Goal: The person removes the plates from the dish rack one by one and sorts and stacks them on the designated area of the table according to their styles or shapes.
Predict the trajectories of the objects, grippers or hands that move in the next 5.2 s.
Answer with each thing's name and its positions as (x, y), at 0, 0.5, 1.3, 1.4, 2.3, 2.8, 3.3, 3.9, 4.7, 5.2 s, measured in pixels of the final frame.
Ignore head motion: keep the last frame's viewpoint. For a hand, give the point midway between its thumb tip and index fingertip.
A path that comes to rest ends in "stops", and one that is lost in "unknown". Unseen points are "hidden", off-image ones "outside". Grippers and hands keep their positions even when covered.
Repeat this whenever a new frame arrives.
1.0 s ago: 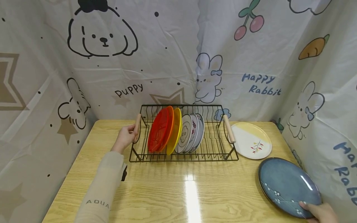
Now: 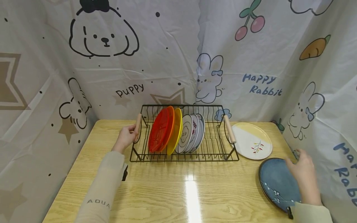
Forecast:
red plate: (160, 130) (160, 130) (160, 130) (160, 130) (160, 130) (160, 130) (160, 130) (161, 126) (157, 128) (155, 124)
left hand: (135, 127) (135, 127) (135, 127) (135, 127) (137, 122) (162, 120) (164, 125) (163, 129) (157, 127) (155, 121)
right hand: (283, 152) (243, 120) (225, 128) stops

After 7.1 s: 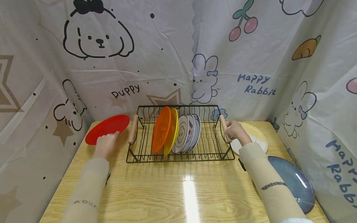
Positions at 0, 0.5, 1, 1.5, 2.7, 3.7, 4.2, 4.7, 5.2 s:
red plate: (108, 129) (109, 137) (109, 138) (111, 139) stops
left hand: (116, 135) (117, 143) (119, 147) (120, 150) (122, 120) (165, 131) (164, 136) (163, 138) (157, 136)

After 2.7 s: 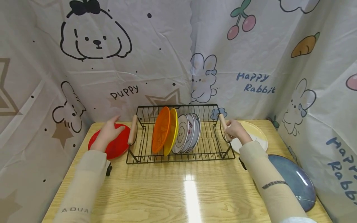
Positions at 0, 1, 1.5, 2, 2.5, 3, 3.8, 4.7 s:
orange plate: (161, 130) (161, 130) (161, 130) (161, 128) (158, 128) (153, 128) (132, 109) (107, 128)
left hand: (121, 121) (165, 132) (163, 137) (163, 138) (157, 137) (150, 132) (130, 119) (112, 139)

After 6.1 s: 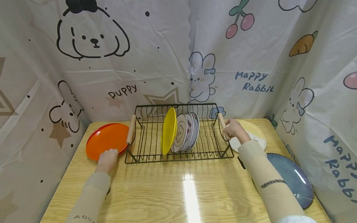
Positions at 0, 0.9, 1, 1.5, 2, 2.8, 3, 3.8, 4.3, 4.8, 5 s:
yellow plate: (170, 131) (170, 131) (170, 131) (170, 131) (170, 131) (170, 131) (170, 131) (170, 129) (169, 128) (166, 124) (163, 118)
left hand: (114, 155) (115, 156) (114, 155) (114, 153) (112, 141) (155, 121) (165, 126) (172, 137) (169, 137) (164, 132) (161, 126)

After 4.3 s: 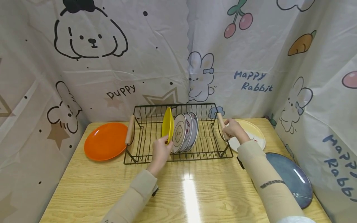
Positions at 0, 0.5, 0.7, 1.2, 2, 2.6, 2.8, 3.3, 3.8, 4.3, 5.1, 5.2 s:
yellow plate: (168, 128) (165, 124) (162, 118) (141, 105) (104, 128) (104, 138) stops
left hand: (168, 137) (163, 132) (160, 127) (143, 118) (112, 136) (112, 149) (113, 150) (114, 152) (118, 154) (120, 155) (118, 152) (117, 151)

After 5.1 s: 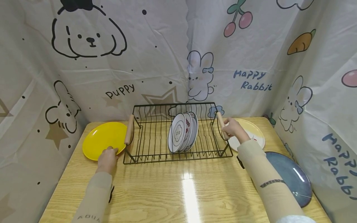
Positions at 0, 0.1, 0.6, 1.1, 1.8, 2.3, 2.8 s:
left hand: (117, 152) (117, 151) (111, 126) (147, 120) (178, 128) (182, 131) (181, 134)

